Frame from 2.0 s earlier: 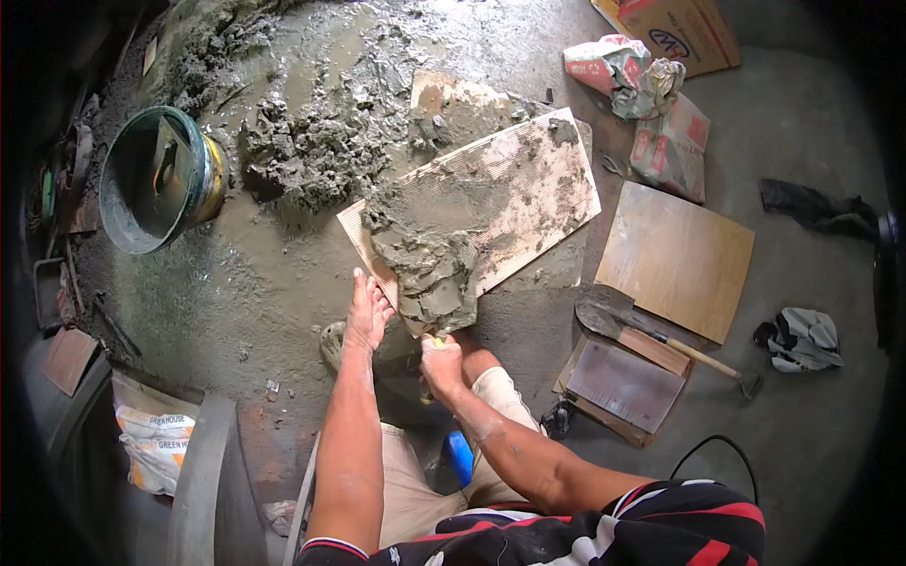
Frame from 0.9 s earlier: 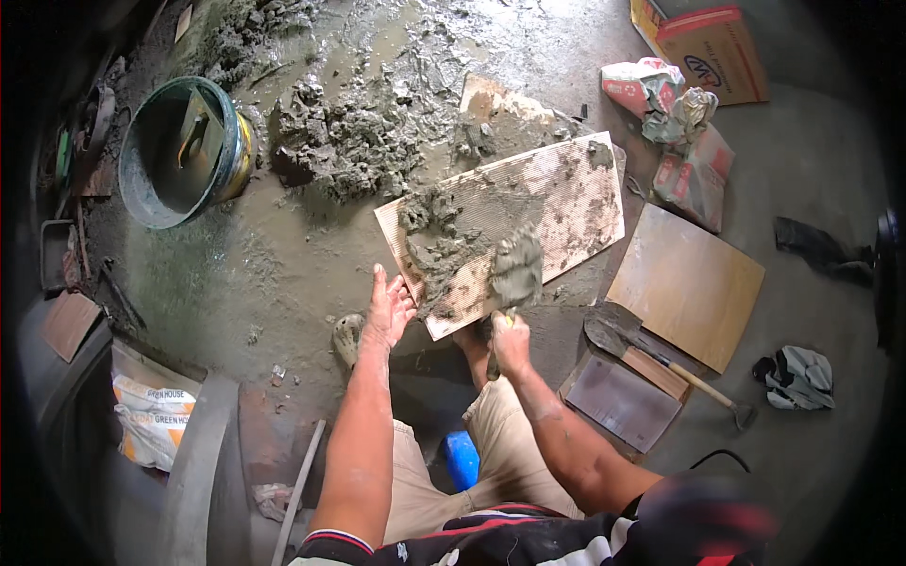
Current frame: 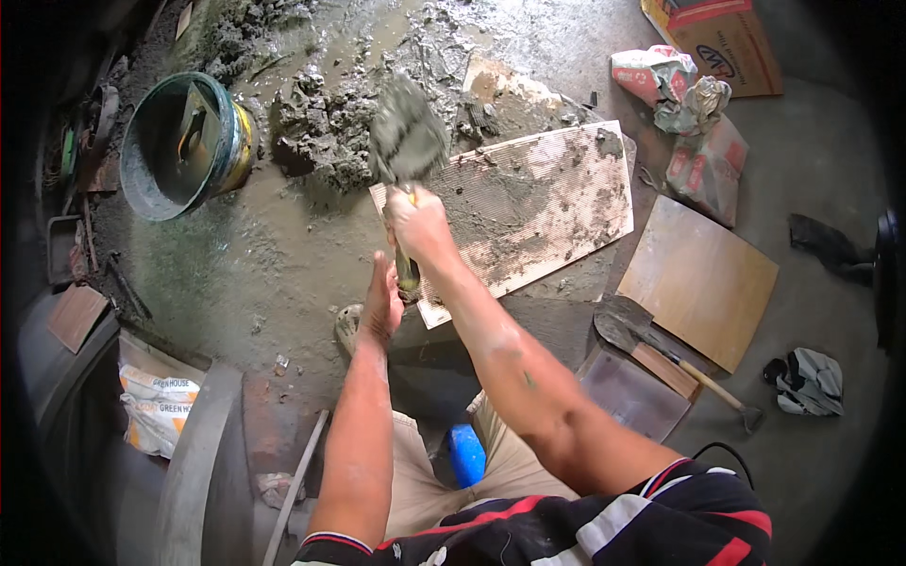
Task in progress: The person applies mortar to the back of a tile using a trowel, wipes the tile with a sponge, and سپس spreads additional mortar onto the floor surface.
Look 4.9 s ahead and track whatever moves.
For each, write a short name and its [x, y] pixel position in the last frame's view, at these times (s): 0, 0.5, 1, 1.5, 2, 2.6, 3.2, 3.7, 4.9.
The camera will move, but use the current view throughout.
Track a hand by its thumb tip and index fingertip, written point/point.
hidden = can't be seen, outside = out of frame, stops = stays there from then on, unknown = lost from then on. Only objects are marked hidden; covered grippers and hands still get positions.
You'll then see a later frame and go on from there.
pointed trowel with yellow handle: [408, 158] [493, 237] [472, 210] [655, 188] [596, 181] [634, 187] [595, 226] [597, 228] [467, 183]
left hand: [377, 253]/[402, 254] [381, 269]/[412, 267] [411, 271]/[413, 262] [430, 279]/[420, 263] [404, 291]/[396, 277] [411, 289]/[400, 279] [408, 284]/[389, 277] [368, 260]/[317, 252] [388, 246]/[397, 248]
right hand: [391, 195]/[392, 207] [496, 265]/[509, 257] [469, 239]/[485, 233] [632, 204]/[631, 209] [569, 214]/[572, 217] [602, 215]/[601, 217] [559, 250]/[559, 258] [566, 254]/[562, 258] [439, 221]/[450, 220]

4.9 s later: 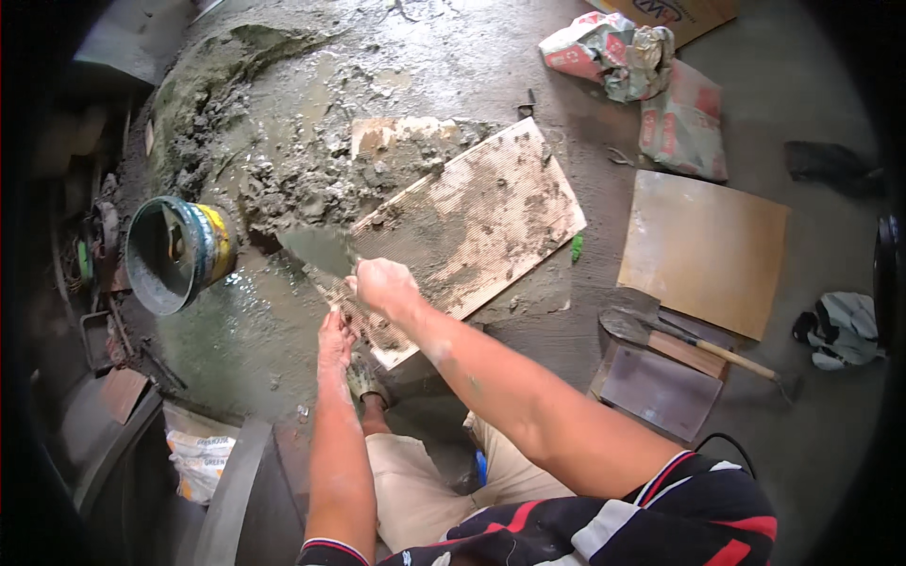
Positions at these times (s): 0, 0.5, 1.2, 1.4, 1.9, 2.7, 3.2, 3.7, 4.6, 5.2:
large rectangular ribbed tile: [450, 241] [444, 246] [378, 324] [271, 396] hidden hidden hidden hidden hidden [92, 369]
pointed trowel with yellow handle: [330, 256] [593, 173] [552, 206] [448, 231] [236, 251] [470, 205] [406, 256] stops
rectangular plastering float: [176, 241] [176, 241] [176, 241] [176, 241] [176, 241] [176, 241] [176, 241] [193, 240] [419, 219] [458, 217]
left hand: [335, 306]/[346, 305] [341, 303]/[352, 301] [257, 447]/[259, 429] [209, 526]/[196, 489] unknown
right hand: [348, 283]/[365, 276] [587, 196]/[595, 199] [542, 235]/[544, 239] [445, 263]/[452, 264] [281, 278]/[299, 272] [482, 237]/[489, 236] [179, 262]/[181, 248] [178, 264]/[184, 260] [430, 226]/[440, 235] [465, 217]/[478, 227]

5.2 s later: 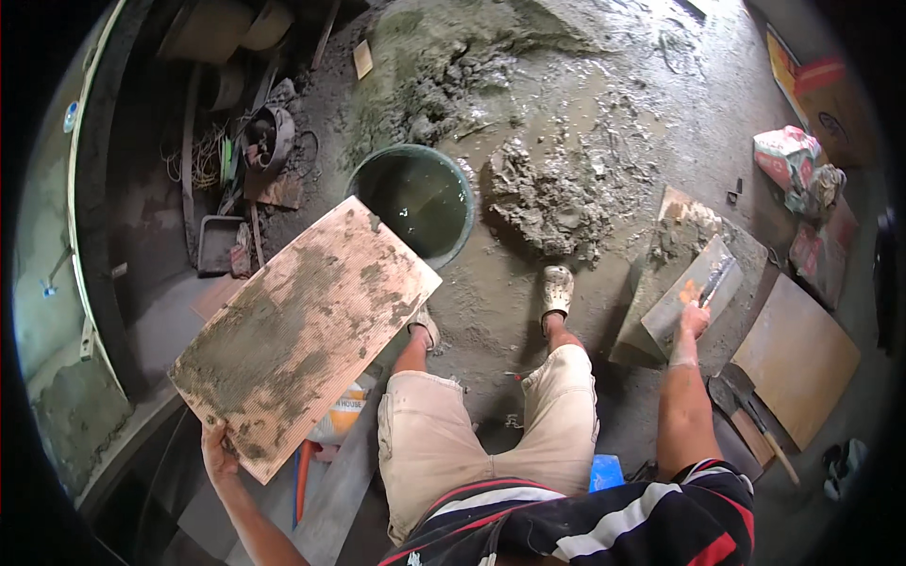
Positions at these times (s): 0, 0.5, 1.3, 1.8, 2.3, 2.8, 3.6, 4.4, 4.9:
large rectangular ribbed tile: [304, 337] [309, 336] [339, 343] [346, 344] [343, 323] [337, 321] [335, 318] [330, 328] [337, 320]
rectangular plastering float: [694, 294] [671, 278] [681, 281] stops
blue sponge: hidden hidden hidden hidden [427, 207] [351, 284] [325, 307] [270, 331] [280, 333]
left hand: [220, 420]/[213, 403] [226, 421]/[222, 407] [239, 431]/[238, 424] [246, 425]/[244, 417] [270, 403]/[270, 393] [271, 391]/[273, 387] [260, 385]/[279, 373] [257, 399]/[277, 390] [260, 391]/[281, 382]
right hand: [697, 296]/[699, 305] [678, 284]/[681, 293] [443, 260]/[450, 253] [451, 258]/[456, 252] [433, 234]/[437, 212] [346, 271]/[353, 260] [321, 301]/[321, 294] [260, 322]/[267, 309] [273, 330]/[276, 321]

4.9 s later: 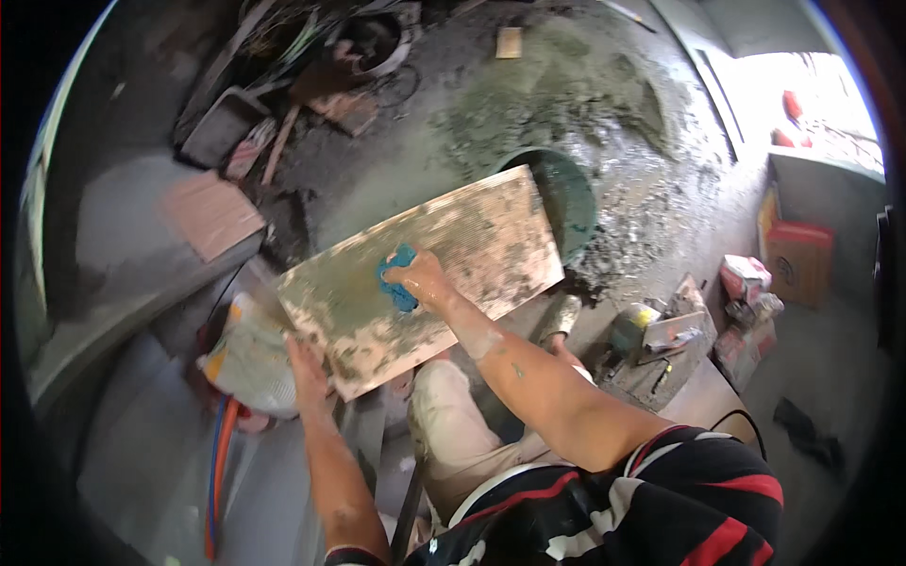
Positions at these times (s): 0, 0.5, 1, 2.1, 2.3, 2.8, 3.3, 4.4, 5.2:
large rectangular ribbed tile: [420, 276] [421, 270] [425, 268] [434, 263] [436, 264] [433, 266] [422, 261] [418, 271] [435, 260]
blue sponge: [398, 277] [319, 354] [372, 342] [468, 296] [393, 323] [428, 296] [534, 191] [550, 226] [624, 273]
left hand: [290, 333]/[307, 325] [290, 320]/[328, 314] [296, 299]/[319, 292] [303, 300]/[317, 299] [305, 298]/[320, 296] [305, 298]/[317, 298] [300, 302]/[314, 304] [275, 315]/[290, 316] [293, 300]/[304, 315]
right hand: [390, 270]/[394, 260] [317, 351]/[322, 337] [374, 339]/[380, 323] [461, 292]/[469, 292] [388, 324]/[397, 321] [423, 294]/[430, 294] [537, 177]/[543, 183] [539, 227]/[539, 225] [617, 265]/[619, 259]

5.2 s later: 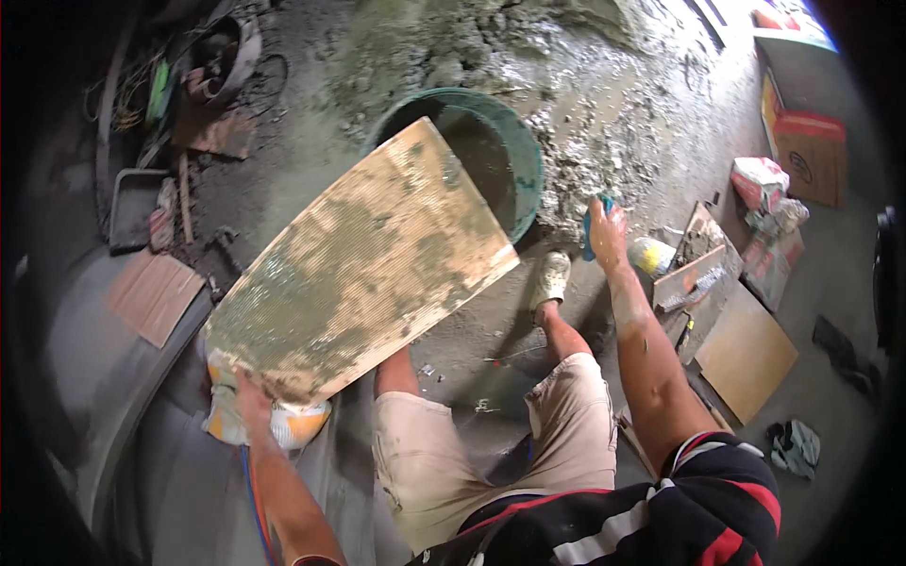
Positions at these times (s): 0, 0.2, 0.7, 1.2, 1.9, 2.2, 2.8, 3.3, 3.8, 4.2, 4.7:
large rectangular ribbed tile: [361, 269] [359, 268] [350, 277] [347, 282] [337, 266] [350, 267] [346, 263] [353, 263] [368, 260] [382, 283] [586, 283]
rectangular plastering float: [689, 280] [689, 280] [689, 280] [689, 280] [689, 280] [689, 280] [691, 285] [589, 191] [510, 141] [495, 149] [495, 149]
blue sponge: [597, 224] [546, 209] [426, 268] [303, 333] [514, 221] [484, 189] hidden hidden hidden hidden hidden
left hand: [229, 375]/[244, 385] [234, 374]/[250, 374] [236, 371]/[251, 363] [238, 367]/[253, 358] [227, 360]/[242, 354] [233, 361]/[242, 353] [222, 360]/[236, 352] [232, 357]/[241, 351] [238, 351]/[252, 344] [231, 357]/[246, 345] [423, 272]/[425, 267]
right hand: [586, 212]/[587, 204] [532, 190]/[543, 177] [477, 158]/[483, 149] [290, 333]/[290, 310] [530, 196]/[535, 197] [547, 199]/[572, 186] [691, 293]/[689, 295] [625, 234]/[618, 203] [473, 204]/[480, 184] [505, 228]/[505, 236] [689, 294]/[679, 298]

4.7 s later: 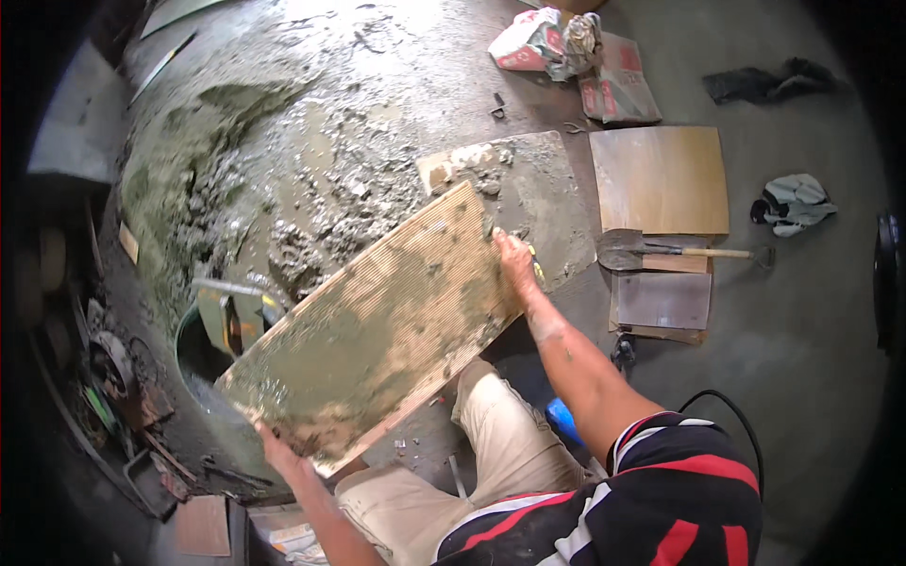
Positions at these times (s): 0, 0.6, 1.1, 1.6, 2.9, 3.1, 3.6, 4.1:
large rectangular ribbed tile: [382, 328] [458, 216] [464, 217] [461, 214] [519, 241] [525, 239] stops
pointed trowel with yellow handle: [537, 267] [537, 267] [542, 254] [591, 287] [607, 206] [620, 209] [608, 212] [779, 257]
left hand: [265, 417]/[279, 406] [315, 262]/[323, 265] [314, 257]/[325, 265] [315, 265]/[323, 285] [426, 257]/[431, 270] [446, 250]/[443, 260] [410, 345]/[377, 347] [314, 521]/[315, 521]
right hand: [508, 232]/[510, 241] [548, 169]/[546, 181] [540, 256]/[545, 263] [577, 305]/[582, 314] [597, 226]/[602, 232] [609, 225]/[613, 231] [593, 239]/[594, 250] [736, 245]/[724, 253]

